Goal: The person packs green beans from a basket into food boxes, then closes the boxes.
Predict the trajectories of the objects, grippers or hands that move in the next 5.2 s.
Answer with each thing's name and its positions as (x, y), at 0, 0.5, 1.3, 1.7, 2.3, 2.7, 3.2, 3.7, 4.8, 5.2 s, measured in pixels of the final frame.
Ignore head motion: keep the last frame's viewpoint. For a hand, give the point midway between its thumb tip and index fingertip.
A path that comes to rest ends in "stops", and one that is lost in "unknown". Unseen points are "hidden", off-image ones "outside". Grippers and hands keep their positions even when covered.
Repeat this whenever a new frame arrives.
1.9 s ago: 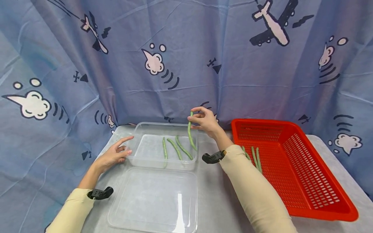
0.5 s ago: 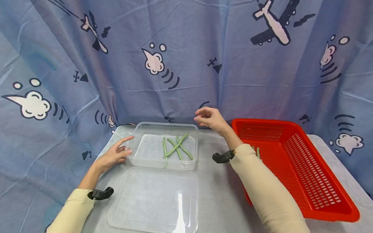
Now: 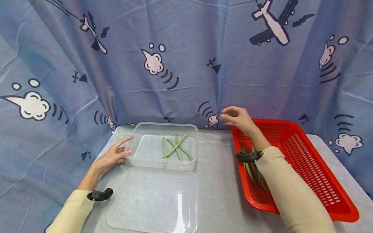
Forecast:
green bean: (260, 165) (260, 165) (260, 165) (260, 165) (260, 165) (260, 167) (260, 165) (260, 163) (257, 129) (242, 130)
right hand: (227, 115) (247, 117) (262, 141) (266, 148) (264, 151) (265, 152) (266, 151) (266, 146) (265, 107) (248, 109)

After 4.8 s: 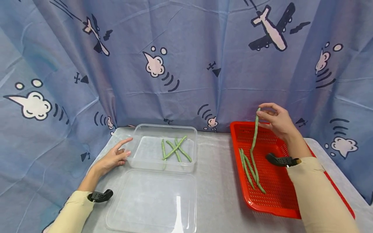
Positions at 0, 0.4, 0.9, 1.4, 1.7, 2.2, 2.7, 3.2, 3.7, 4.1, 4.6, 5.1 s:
green bean: (256, 131) (241, 132) (220, 128) (193, 134) (188, 136) (181, 143) (179, 149) stops
right hand: (263, 110) (247, 112) (226, 109) (199, 114) (192, 116) (187, 125) (190, 125) (215, 116) (241, 121) (255, 133) (256, 149) (257, 153)

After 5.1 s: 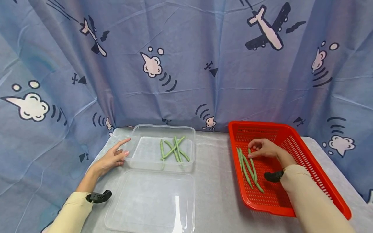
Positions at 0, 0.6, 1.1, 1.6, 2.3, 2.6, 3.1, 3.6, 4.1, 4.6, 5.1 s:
green bean: (253, 166) (253, 165) (254, 163) (256, 151) (252, 132) (245, 128) (225, 124) (204, 126) (187, 134) (177, 142) (174, 145)
right hand: (255, 152) (254, 152) (255, 148) (259, 134) (257, 112) (251, 108) (231, 104) (209, 107) (194, 114) (183, 125) (179, 131)

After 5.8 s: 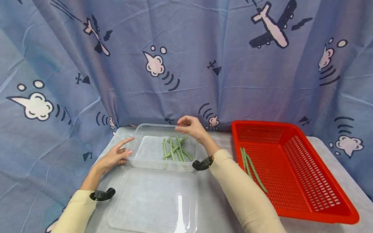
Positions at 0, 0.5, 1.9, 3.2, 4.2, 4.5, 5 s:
green bean: (248, 167) (248, 167) (248, 167) (248, 168) (251, 161) (257, 149) (264, 132)
right hand: (183, 126) (190, 121) (252, 125) (250, 152) (256, 142) (266, 130) (278, 113)

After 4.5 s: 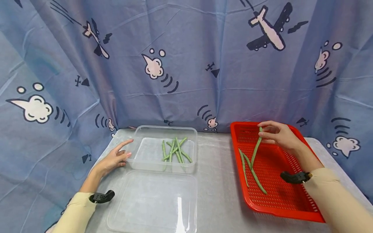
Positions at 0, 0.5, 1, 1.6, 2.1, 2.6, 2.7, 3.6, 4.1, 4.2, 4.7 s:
green bean: (255, 150) (262, 133) (241, 122) (209, 122) (187, 129) (176, 141) (175, 143) (176, 149) stops
right hand: (265, 131) (276, 114) (253, 103) (218, 103) (194, 110) (183, 124) (182, 126) (185, 126) (205, 117) (210, 116) (243, 118)

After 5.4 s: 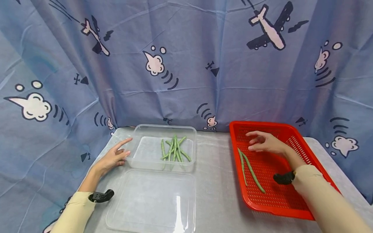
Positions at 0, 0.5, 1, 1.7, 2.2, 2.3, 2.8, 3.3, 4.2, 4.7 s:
green bean: (252, 172) (252, 172) (253, 173) (253, 172) (254, 172) (254, 173) (258, 172) (259, 151) (241, 132) (216, 128)
right hand: (254, 142) (249, 152) (250, 157) (251, 157) (252, 157) (253, 157) (257, 154) (266, 135) (249, 112) (224, 111)

